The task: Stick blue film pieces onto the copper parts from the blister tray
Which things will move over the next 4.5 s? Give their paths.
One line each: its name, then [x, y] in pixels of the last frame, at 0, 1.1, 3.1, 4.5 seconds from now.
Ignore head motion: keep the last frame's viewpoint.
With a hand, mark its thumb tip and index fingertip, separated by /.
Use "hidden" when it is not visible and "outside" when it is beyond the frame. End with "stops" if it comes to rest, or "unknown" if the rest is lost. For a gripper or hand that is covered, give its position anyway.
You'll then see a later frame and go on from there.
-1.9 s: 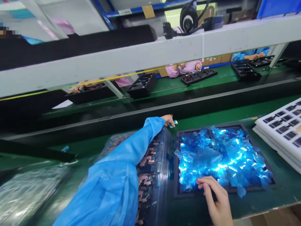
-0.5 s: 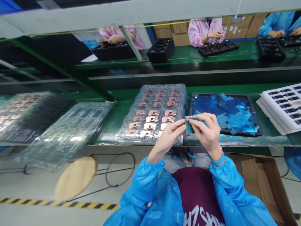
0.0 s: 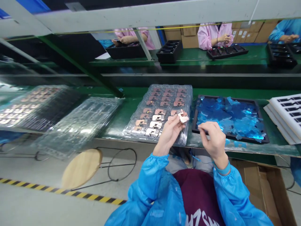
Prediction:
copper part: [183, 117] [170, 120] hidden hidden
copper part: hidden hidden [125, 80] [183, 127]
blue film piece: hidden hidden [125, 80] [183, 126]
left hand: [183, 117]/[183, 114] [168, 115]/[170, 115] [126, 83]/[122, 82] [183, 130]/[184, 129]
right hand: [202, 129]/[198, 128] [197, 120]/[192, 118] [191, 114]/[190, 113] [188, 128]/[183, 124]

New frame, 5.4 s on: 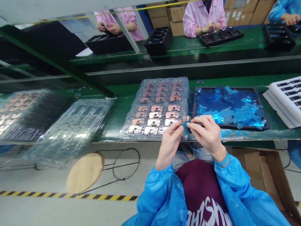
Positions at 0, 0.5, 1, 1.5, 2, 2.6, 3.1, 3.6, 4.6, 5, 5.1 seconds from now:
copper part: [186, 122] [181, 126] [177, 120] [183, 119] [192, 108] [175, 88] hidden hidden hidden hidden hidden
blue film piece: [185, 127] [184, 129] [218, 105] hidden hidden hidden hidden hidden hidden hidden hidden
copper part: [200, 82] [200, 82] [200, 82] [200, 82] [200, 82] [200, 82] [200, 82] [270, 45] [202, 114] [198, 117] [198, 116]
blue film piece: hidden hidden hidden hidden hidden hidden hidden [219, 74] [201, 115] [197, 117] [197, 115]
left hand: [185, 126]/[184, 122] [179, 120]/[178, 121] [176, 116]/[174, 115] [185, 116]/[182, 118] [197, 107]/[192, 109] [177, 87]/[178, 86] [202, 77]/[204, 77] [221, 79]/[219, 77] [204, 118]/[204, 117] [200, 122]/[199, 119] [199, 122]/[199, 117]
right hand: [192, 127]/[185, 126] [192, 133]/[186, 133] [219, 103]/[217, 103] [210, 108]/[211, 103] [196, 110]/[194, 109] [208, 108]/[204, 105] [214, 110]/[208, 106] [219, 109]/[214, 104] [207, 113]/[205, 113] [205, 114]/[202, 108] [202, 117]/[199, 111]

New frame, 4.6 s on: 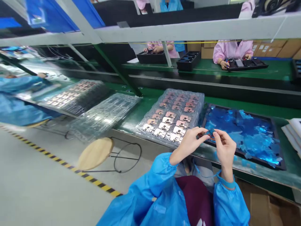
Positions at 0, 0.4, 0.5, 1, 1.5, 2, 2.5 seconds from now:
copper part: [209, 133] [204, 133] [204, 132] [203, 134] [190, 126] [196, 127] [173, 115]
blue film piece: [209, 133] [205, 133] [205, 132] [203, 140] [219, 136] hidden hidden
left hand: [211, 136]/[211, 136] [206, 139]/[206, 136] [206, 139]/[206, 134] [201, 137]/[203, 132] [190, 127]/[188, 124] [198, 122]/[193, 122] [172, 111]/[172, 106]
right hand: [215, 133]/[213, 132] [213, 133]/[211, 126] [209, 135]/[208, 128] [208, 139]/[204, 137] [224, 133]/[222, 133] [209, 125]/[214, 117] [205, 128]/[201, 123]

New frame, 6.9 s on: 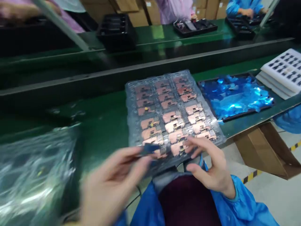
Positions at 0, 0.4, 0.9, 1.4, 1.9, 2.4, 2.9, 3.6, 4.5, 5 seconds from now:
copper part: hidden [185, 162] [190, 150] [183, 138] [172, 137] [168, 129] [179, 137] [150, 128] hidden hidden
blue film piece: hidden [185, 161] [190, 149] [183, 138] [178, 144] [228, 96] hidden hidden hidden hidden
copper part: hidden hidden hidden hidden hidden hidden hidden hidden [236, 67] [233, 106]
right hand: [190, 163]/[189, 142] [191, 159]/[190, 158] [197, 143]/[191, 148] [191, 133]/[185, 131] [192, 147]/[184, 150] [234, 97]/[233, 95] [188, 133]/[190, 132] [227, 128]/[219, 128] unknown

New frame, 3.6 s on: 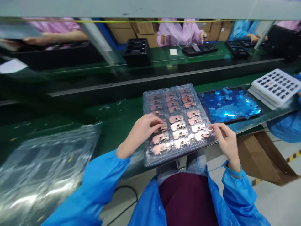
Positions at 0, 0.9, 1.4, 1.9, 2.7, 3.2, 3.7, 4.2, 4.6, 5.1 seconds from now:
copper part: hidden [229, 82] [219, 112] [195, 126] [181, 131] [172, 121] [177, 125] [154, 120] [159, 122] [158, 124]
blue film piece: hidden hidden [223, 110] [195, 125] [180, 133] [202, 124] hidden hidden hidden hidden
copper part: hidden hidden hidden hidden hidden hidden hidden [119, 101] [119, 101] [134, 87]
left hand: [164, 125]/[162, 126] [229, 85]/[230, 83] [224, 114]/[224, 113] [189, 128]/[192, 127] [179, 127]/[181, 126] [173, 122]/[171, 122] [178, 121]/[172, 127] [155, 119]/[158, 117] [157, 120]/[160, 121] [150, 92]/[146, 91]

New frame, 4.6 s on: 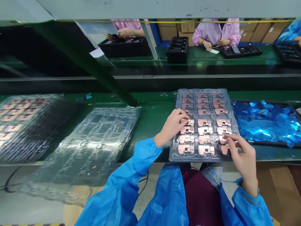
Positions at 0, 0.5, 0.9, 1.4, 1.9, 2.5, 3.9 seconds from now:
copper part: [164, 94] [173, 84] [179, 89] [211, 135] [214, 143] [215, 147] [203, 122]
blue film piece: hidden hidden [180, 92] [207, 133] [206, 138] [206, 145] [260, 127]
left hand: [188, 120]/[190, 121] [183, 90]/[180, 88] [184, 91]/[182, 91] [204, 139]/[205, 133] [208, 144]/[205, 135] [205, 141]/[203, 136] [199, 124]/[192, 116]
right hand: [228, 140]/[224, 138] [236, 142]/[233, 138] [219, 133]/[218, 128] [213, 134]/[208, 133] [215, 138]/[213, 131] [213, 146]/[208, 143] [259, 127]/[259, 125]

